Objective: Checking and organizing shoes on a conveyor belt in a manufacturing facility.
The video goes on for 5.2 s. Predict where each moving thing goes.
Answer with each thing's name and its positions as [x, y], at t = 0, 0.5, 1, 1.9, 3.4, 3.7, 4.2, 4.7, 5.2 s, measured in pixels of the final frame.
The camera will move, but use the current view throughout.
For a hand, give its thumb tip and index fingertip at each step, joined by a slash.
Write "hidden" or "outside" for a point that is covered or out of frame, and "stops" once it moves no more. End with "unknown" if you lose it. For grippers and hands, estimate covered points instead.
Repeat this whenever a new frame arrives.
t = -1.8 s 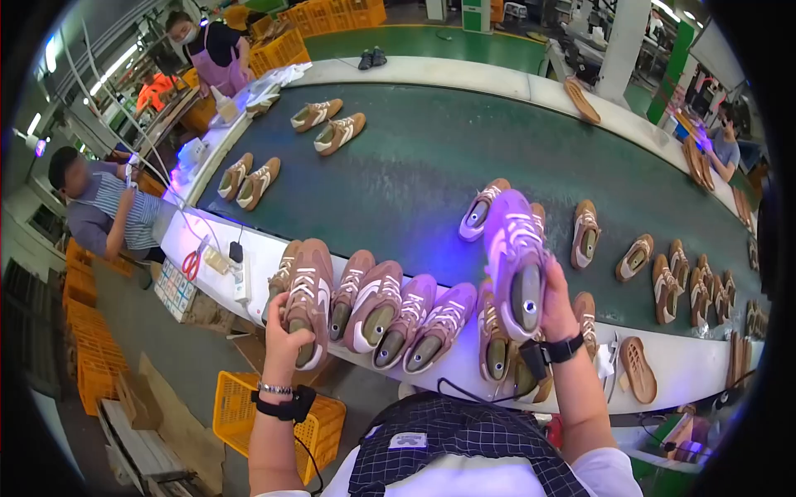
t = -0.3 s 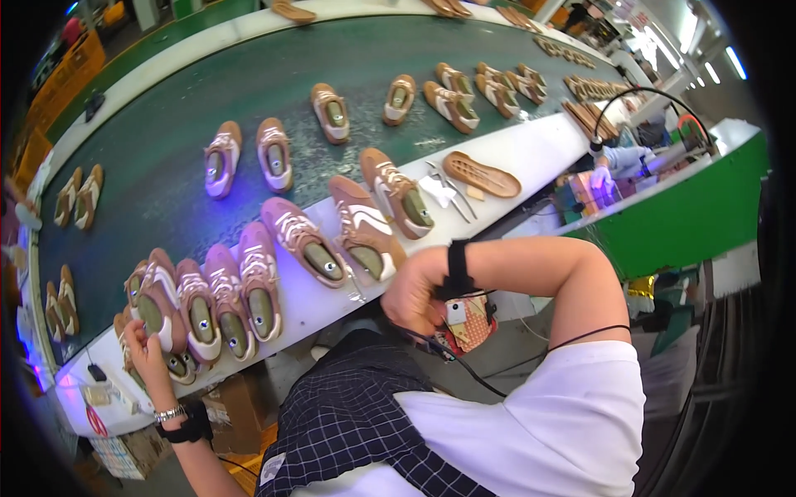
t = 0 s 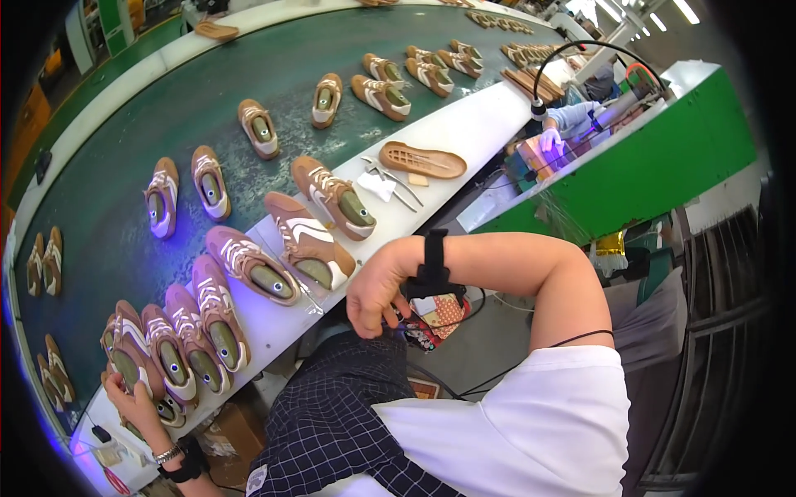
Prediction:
left hand: [130, 383]/[117, 370] [331, 406]/[331, 400] [451, 434]/[469, 429] [422, 415]/[419, 403] outside/[582, 490] [506, 420]/[495, 422] [501, 365]/[519, 358] [468, 413]/[493, 393] [160, 348]/[173, 321]
right hand: [377, 337]/[372, 337] [273, 220]/[272, 205] outside unknown

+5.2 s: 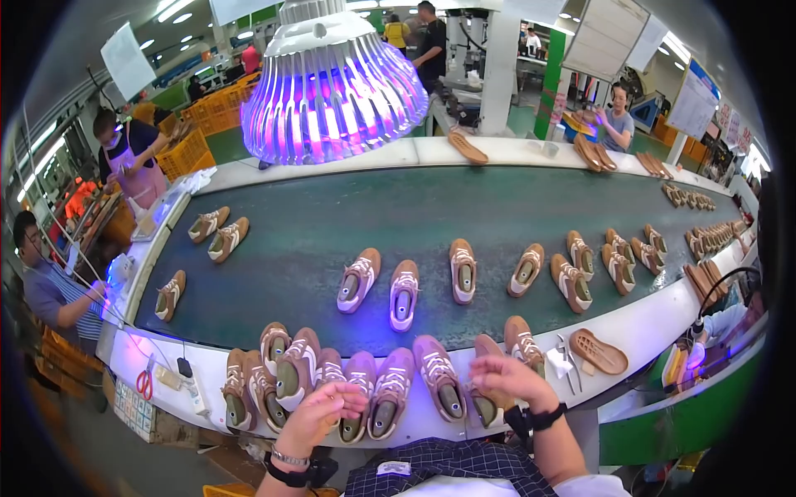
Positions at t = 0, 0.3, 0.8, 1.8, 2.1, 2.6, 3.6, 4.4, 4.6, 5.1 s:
brown sneaker with white stripe: [403, 294] [403, 294] [402, 296] [421, 288] [506, 345] [455, 364] [454, 361] [448, 382] [453, 382] [455, 371]
brown sneaker with white stripe: [358, 280] [358, 280] [358, 280] [351, 397] [386, 384] [371, 392] [389, 395] [253, 392] [252, 397] [250, 398]
left hand: [345, 399]/[363, 388] [352, 306]/[355, 302] [372, 319]/[368, 316] [333, 388]/[353, 377] [360, 386]/[388, 384] [354, 395]/[383, 390] [357, 397]/[391, 389] [235, 386]/[239, 385] [245, 393]/[231, 386] [261, 388]/[235, 375]
right hand: [477, 378]/[469, 364] [415, 299]/[426, 291] [400, 303]/[410, 291] [439, 290]/[418, 286] [537, 370]/[504, 337] [491, 389]/[461, 349] [486, 383]/[460, 348] [481, 397]/[455, 361] [485, 397]/[463, 364] [484, 385]/[464, 354]

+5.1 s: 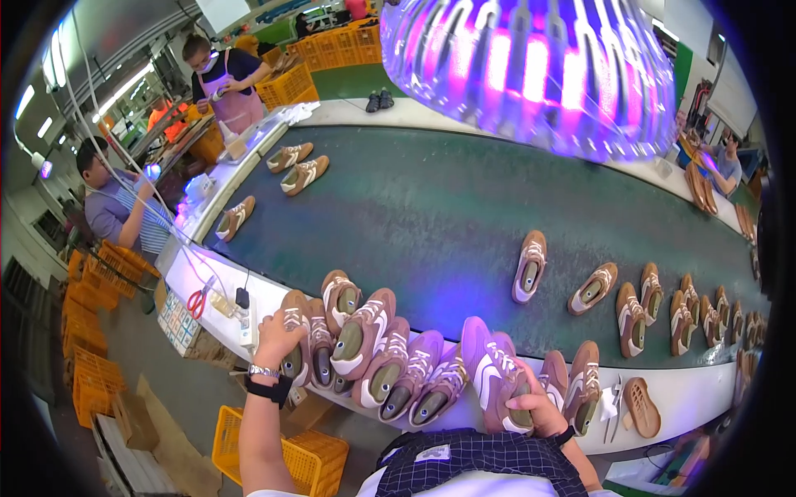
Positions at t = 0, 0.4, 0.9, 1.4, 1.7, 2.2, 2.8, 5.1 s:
brown sneaker with white stripe: [494, 376] [494, 363] [513, 362] [510, 359] [522, 354] [522, 361] [540, 372] [526, 369]
brown sneaker with white stripe: [363, 333] [363, 333] [363, 333] [363, 333] [363, 333] [363, 333] [363, 333] [445, 359]
brown sneaker with white stripe: [340, 298] [342, 289] [343, 288] [349, 286] [344, 256] [425, 349] [361, 355] [327, 357]
left hand: [306, 330]/[286, 310] [360, 301]/[334, 282] [360, 301]/[341, 280] [356, 297]/[336, 275] [338, 267]/[333, 247] [388, 389]/[409, 323] [348, 398]/[342, 337] [409, 400]/[415, 349]
right hand: [512, 403]/[510, 363] [512, 390]/[510, 351] [526, 387]/[530, 350] [521, 382]/[526, 347] [533, 372]/[535, 334] [542, 406]/[539, 346] [561, 414]/[557, 354] [545, 412]/[539, 355]

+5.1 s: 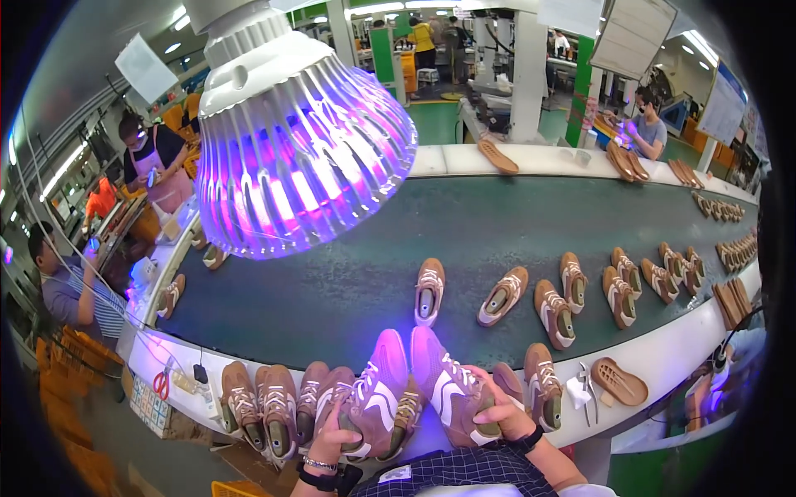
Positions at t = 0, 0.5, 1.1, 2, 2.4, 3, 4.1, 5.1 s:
brown sneaker with white stripe: [453, 388] [460, 392] [421, 402] [415, 382] [436, 389] [484, 386] [472, 368] [512, 357]
brown sneaker with white stripe: [374, 394] [345, 401] [206, 417] [214, 393] stops
brown sneaker with white stripe: [333, 400] [333, 400] [333, 400] [333, 400] [341, 403] [371, 403] [405, 380] [388, 372]
left hand: [357, 435]/[353, 392] [338, 447]/[327, 402] [219, 442]/[197, 424] [213, 407]/[206, 397] [360, 434]/[328, 402] [352, 448]/[348, 405] [381, 382]/[400, 366] [362, 370]/[370, 361]
right hand: [482, 420]/[465, 372] [495, 421]/[481, 371] [492, 412]/[471, 365] [483, 412]/[473, 368] [483, 417]/[473, 374] [502, 416]/[481, 373] [484, 358]/[452, 357] [503, 360]/[495, 348]

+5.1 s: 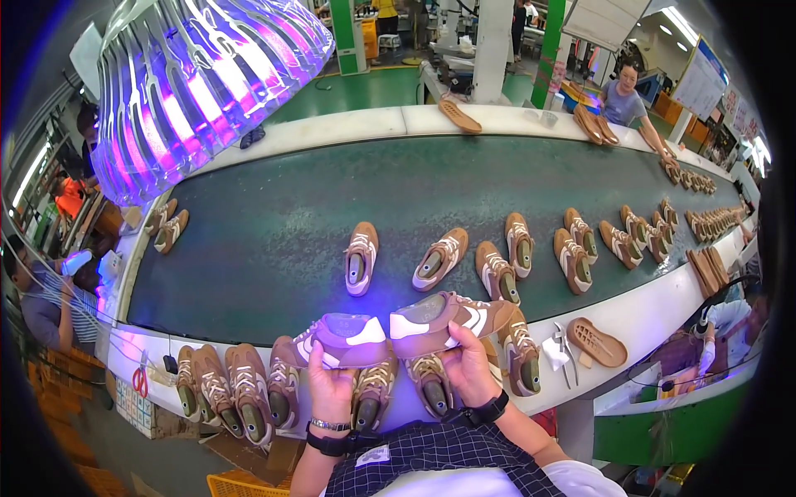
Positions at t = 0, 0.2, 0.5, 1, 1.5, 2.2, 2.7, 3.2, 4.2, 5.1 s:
brown sneaker with white stripe: [448, 323] [448, 323] [449, 321] [451, 324] [398, 337] [305, 178] stops
brown sneaker with white stripe: [341, 340] [343, 340] [345, 339] [336, 348] [267, 296] stops
brown sneaker with white stripe: [361, 257] [361, 257] [361, 257] [361, 257] [361, 257] [357, 254] [496, 288] [505, 352] [449, 357] [446, 354]
brown sneaker with white stripe: [374, 393] [374, 393] [374, 393] [374, 393] [374, 393] [374, 393] [374, 393] [374, 393] [384, 385] [370, 363]
left hand: [315, 340]/[324, 330] [318, 340]/[326, 330] [320, 341]/[329, 330] [322, 345]/[327, 332] [288, 298]/[280, 299] [324, 324]/[304, 317] [443, 409]/[417, 395] [403, 407]/[381, 383] [381, 413]/[368, 382] [376, 409]/[351, 357]
right hand: [454, 324]/[446, 311] [453, 323]/[446, 311] [451, 326]/[446, 313] [454, 335]/[449, 317] [453, 321]/[424, 323] [357, 266]/[373, 245] [528, 313]/[489, 293] [522, 381]/[498, 360] [477, 384]/[457, 352] [483, 377]/[458, 345]

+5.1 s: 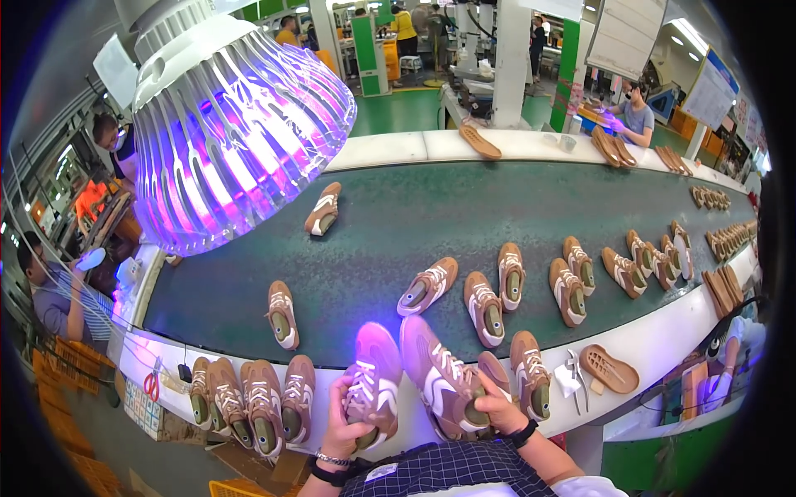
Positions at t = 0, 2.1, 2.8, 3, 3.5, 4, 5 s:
brown sneaker with white stripe: [442, 379] [476, 352] [478, 356] [478, 356] [478, 363] [486, 385] [464, 380]
brown sneaker with white stripe: [372, 383] hidden [360, 366] [361, 367] [361, 377] [416, 405] hidden
brown sneaker with white stripe: hidden hidden hidden hidden hidden [357, 407] [397, 384]
right hand: [475, 402]/[456, 371] [479, 351]/[473, 339] [478, 357]/[473, 344] [478, 356]/[473, 343] [479, 366]/[472, 349] [502, 378]/[488, 364] [490, 369]/[448, 381]

